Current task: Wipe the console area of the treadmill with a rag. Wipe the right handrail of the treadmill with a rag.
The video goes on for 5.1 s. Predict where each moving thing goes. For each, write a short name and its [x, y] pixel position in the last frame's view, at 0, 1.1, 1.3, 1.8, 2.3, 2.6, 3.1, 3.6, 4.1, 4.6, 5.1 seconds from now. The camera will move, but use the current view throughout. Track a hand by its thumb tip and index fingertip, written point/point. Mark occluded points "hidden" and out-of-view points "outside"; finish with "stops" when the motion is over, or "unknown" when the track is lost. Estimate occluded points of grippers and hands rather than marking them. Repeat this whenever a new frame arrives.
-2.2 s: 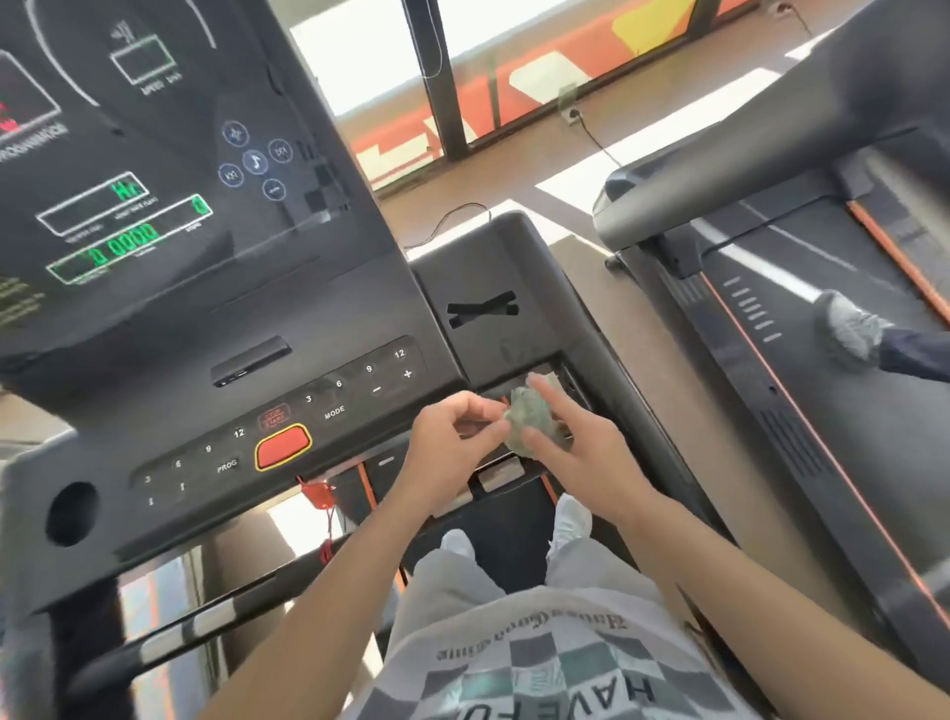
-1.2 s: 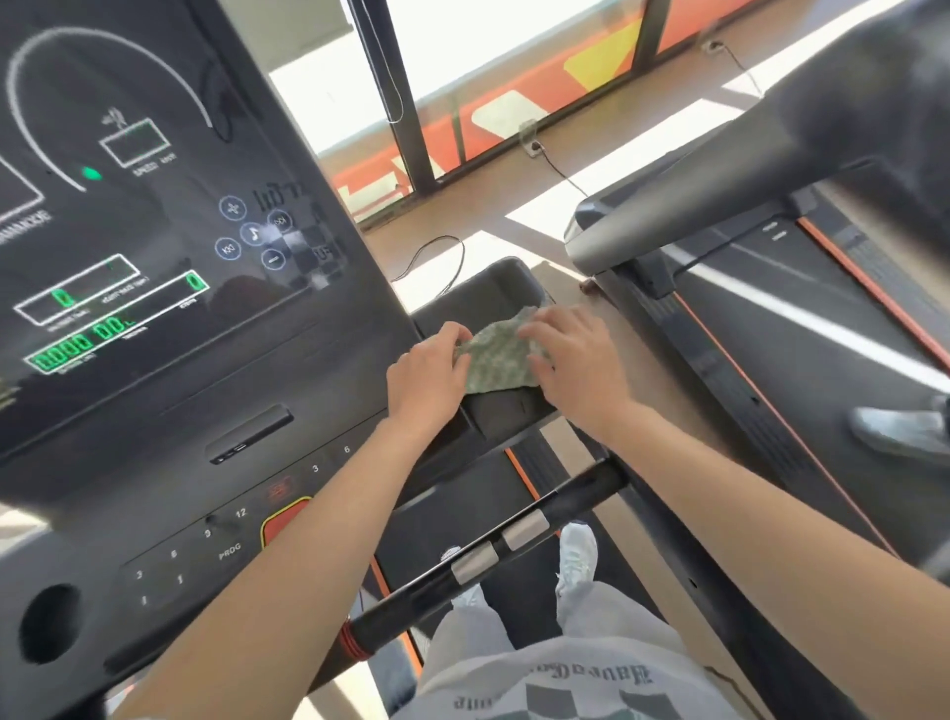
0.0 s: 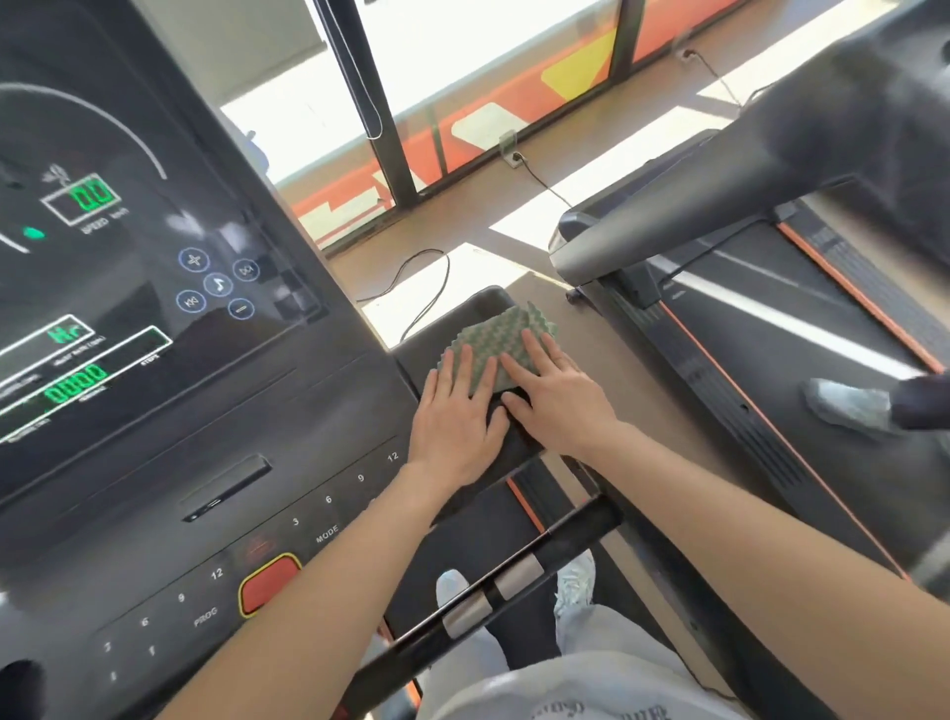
green striped rag: [497, 341] [513, 407] [527, 430] [553, 421] [556, 440] [594, 379] [616, 438] [608, 438] [617, 449] [613, 469] [662, 535]
left hand: [503, 404]/[488, 355] [502, 509]/[492, 442] [510, 533]/[511, 474] [512, 440]/[504, 424] [559, 395]/[555, 385] [584, 332]/[582, 334] [574, 437]/[572, 439] [593, 443]/[600, 415] [586, 445]/[602, 409] [606, 465]/[623, 430] [624, 549]/[670, 507]
right hand: [505, 390]/[505, 345] [534, 488]/[518, 442] [557, 509]/[541, 469] [607, 417]/[602, 399] [592, 407]/[603, 406] [651, 371]/[671, 366] [654, 508]/[671, 506] [621, 478]/[619, 456] [668, 457]/[685, 424] [611, 485]/[641, 442] [656, 570]/[703, 520]

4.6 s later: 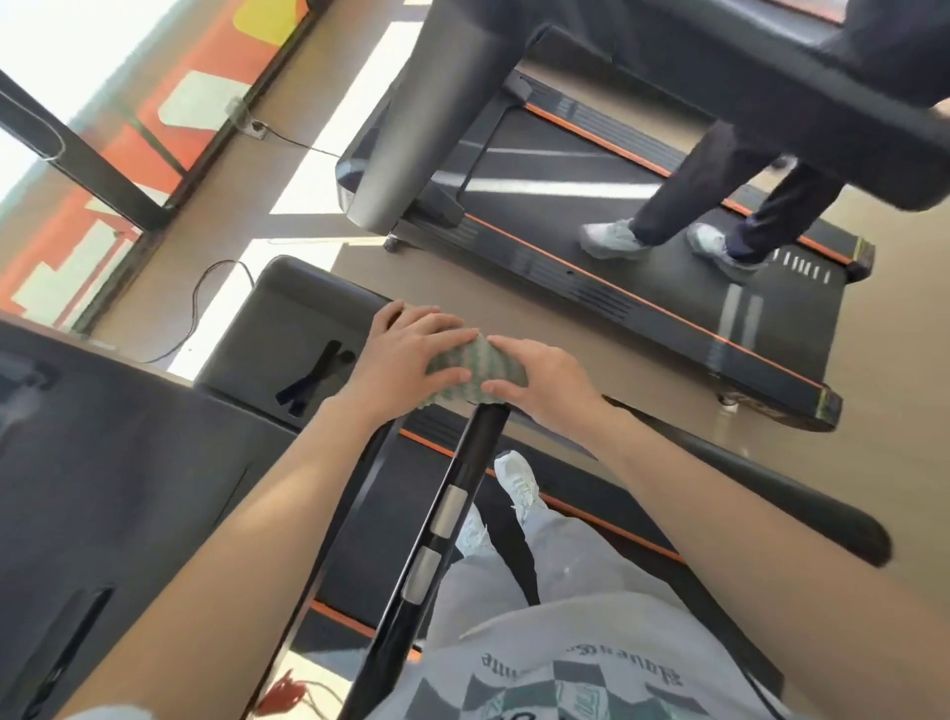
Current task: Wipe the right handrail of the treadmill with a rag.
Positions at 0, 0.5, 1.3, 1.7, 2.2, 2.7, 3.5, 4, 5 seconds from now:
green striped rag: [479, 370] [544, 401] [751, 492] [821, 524] [868, 553] [870, 549] [787, 494] [646, 430] [460, 337]
left hand: [470, 370]/[471, 332] [522, 431]/[539, 375] [717, 519]/[739, 465] [787, 550]/[810, 494] [843, 569]/[875, 535] [888, 565]/[882, 523] [781, 523]/[769, 477] [636, 457]/[634, 417] [450, 333]/[431, 317]
right hand: [484, 385]/[491, 334] [553, 431]/[568, 370] [761, 538]/[788, 481] [821, 566]/[859, 507] [886, 568]/[877, 544] [884, 542]/[863, 533] [808, 517]/[805, 474] [666, 454]/[662, 411] [481, 356]/[475, 341]

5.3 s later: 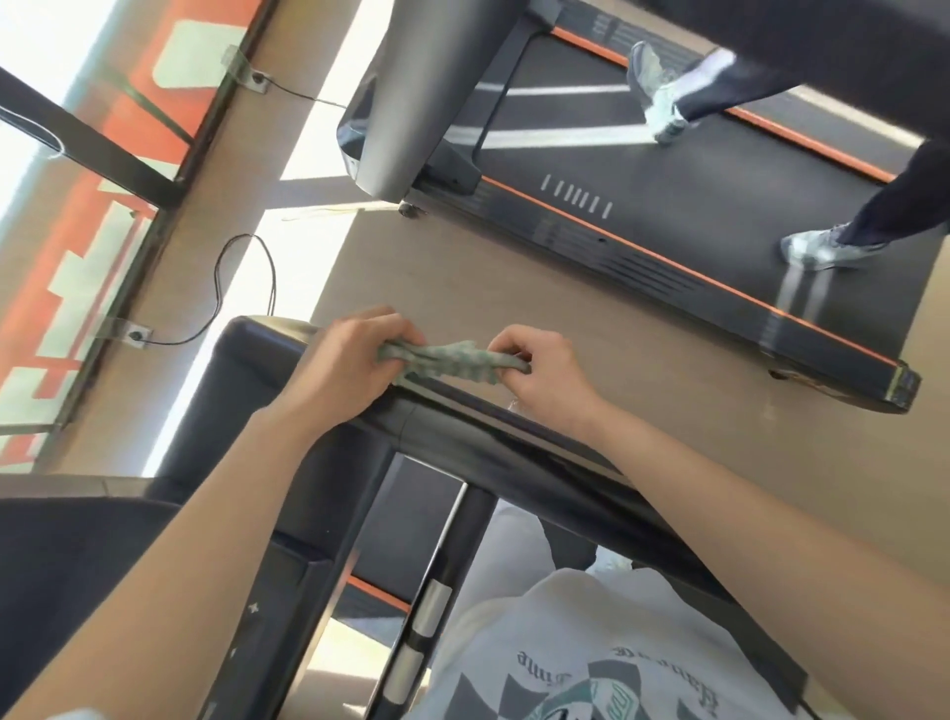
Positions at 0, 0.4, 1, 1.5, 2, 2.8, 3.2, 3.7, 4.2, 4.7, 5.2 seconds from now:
green striped rag: [453, 361] [447, 391] [474, 407] [589, 453] [655, 491] [804, 539] [892, 578] [927, 597] [927, 609] [913, 645] outside
left hand: [395, 361]/[413, 350] [412, 361]/[384, 378] [445, 400]/[459, 413] [569, 448]/[587, 438] [611, 474]/[639, 477] [768, 541]/[782, 541] [860, 580]/[871, 579] [925, 616]/[935, 609] [911, 647]/[906, 628] [853, 647]/[867, 637] outside
right hand: [505, 372]/[486, 365] [473, 390]/[476, 408] [497, 418]/[477, 413] [607, 470]/[593, 463] [687, 517]/[653, 486] [861, 578]/[787, 543] [941, 620]/[884, 586] [930, 630]/[904, 587] [920, 670]/[911, 614] [907, 702]/[930, 681] outside/[895, 698]

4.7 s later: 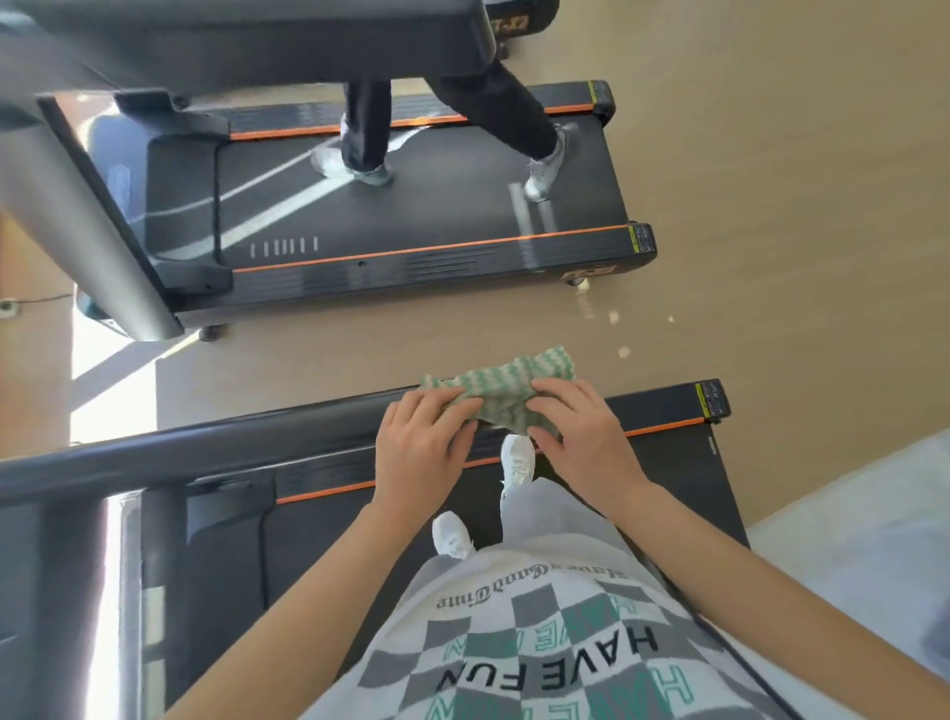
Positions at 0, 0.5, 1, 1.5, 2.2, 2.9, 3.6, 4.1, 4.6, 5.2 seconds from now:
green striped rag: [505, 387] [497, 446] [544, 461] [535, 437] [451, 472] [471, 448] [505, 435] [434, 453] [481, 444] [359, 464]
left hand: [466, 415]/[469, 403] [492, 451]/[485, 430] [395, 440]/[395, 408] [376, 442]/[373, 401] [372, 450]/[374, 402] [369, 453]/[373, 403] [370, 455]/[372, 403] [378, 458]/[369, 402] [379, 466]/[371, 410] [188, 591]/[138, 556]
right hand: [539, 429]/[533, 404] [521, 428]/[497, 429] [551, 442]/[540, 441] [590, 415]/[539, 412] [498, 429]/[453, 447] [542, 426]/[482, 428] [571, 423]/[515, 413] [501, 422]/[446, 434] [543, 426]/[491, 425] [411, 444]/[372, 448]

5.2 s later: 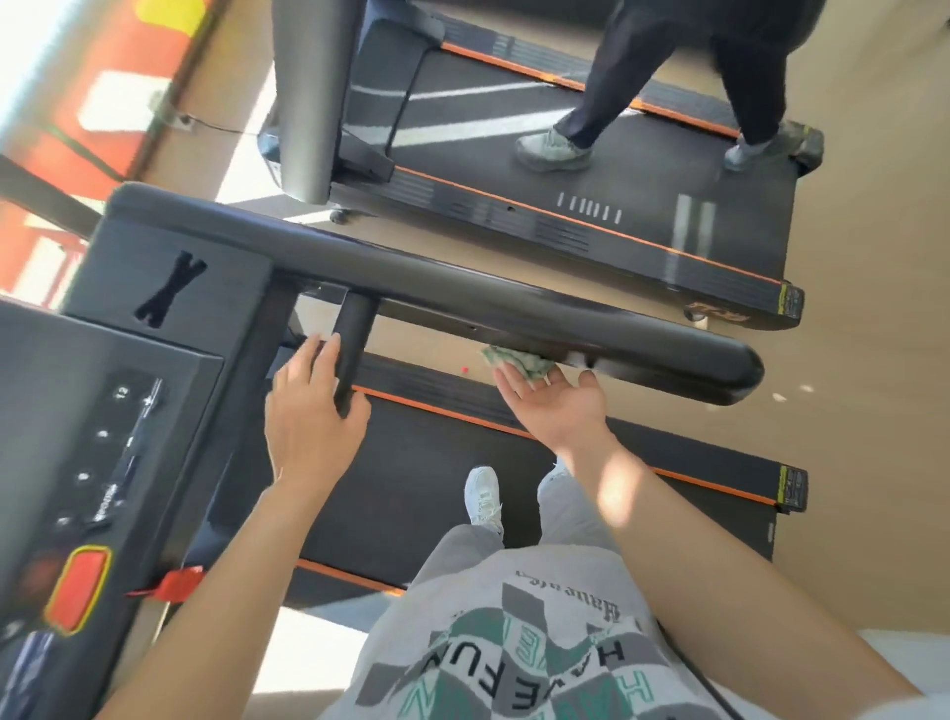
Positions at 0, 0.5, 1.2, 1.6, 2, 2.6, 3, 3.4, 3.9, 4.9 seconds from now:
green striped rag: [518, 362] [396, 332] [427, 334] [476, 355] [486, 343] [444, 288] [398, 323] [431, 310] [448, 326] [457, 370]
left hand: [354, 393]/[331, 342] [346, 390]/[309, 346] [345, 388]/[311, 345] [346, 389]/[311, 346] [344, 388]/[308, 346] [342, 390]/[309, 347] [340, 392]/[310, 351] [341, 390]/[311, 351] [346, 396]/[314, 353] [440, 368]/[442, 353]
right hand: [577, 366]/[534, 354] [414, 333]/[398, 324] [456, 340]/[437, 334] [498, 351]/[489, 343] [512, 352]/[492, 341] [474, 352]/[450, 315] [435, 376]/[412, 331] [473, 372]/[435, 329] [487, 388]/[459, 344] [539, 380]/[525, 335]

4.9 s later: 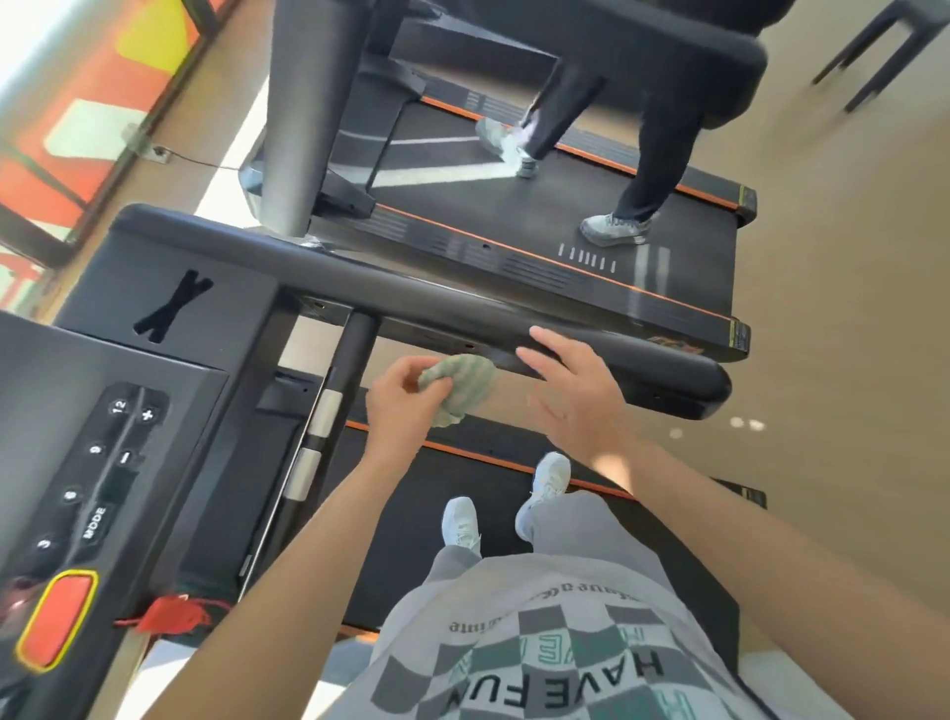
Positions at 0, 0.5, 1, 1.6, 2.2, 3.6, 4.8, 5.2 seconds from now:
green striped rag: [460, 384] [449, 359] [494, 368] [472, 364] [431, 344] [574, 386] [610, 395] [518, 365]
left hand: [444, 382]/[447, 368] [445, 355]/[436, 351] [477, 360]/[476, 351] [468, 352]/[463, 359] [440, 336]/[423, 336] [580, 374]/[561, 375] [611, 382]/[600, 381] [525, 357]/[505, 354]
right hand: [540, 392]/[526, 350] [580, 359]/[590, 317] [583, 357]/[593, 316] [582, 359]/[592, 317] [582, 358]/[592, 318] [621, 372]/[601, 324] [678, 368]/[651, 340] [674, 366]/[648, 340]

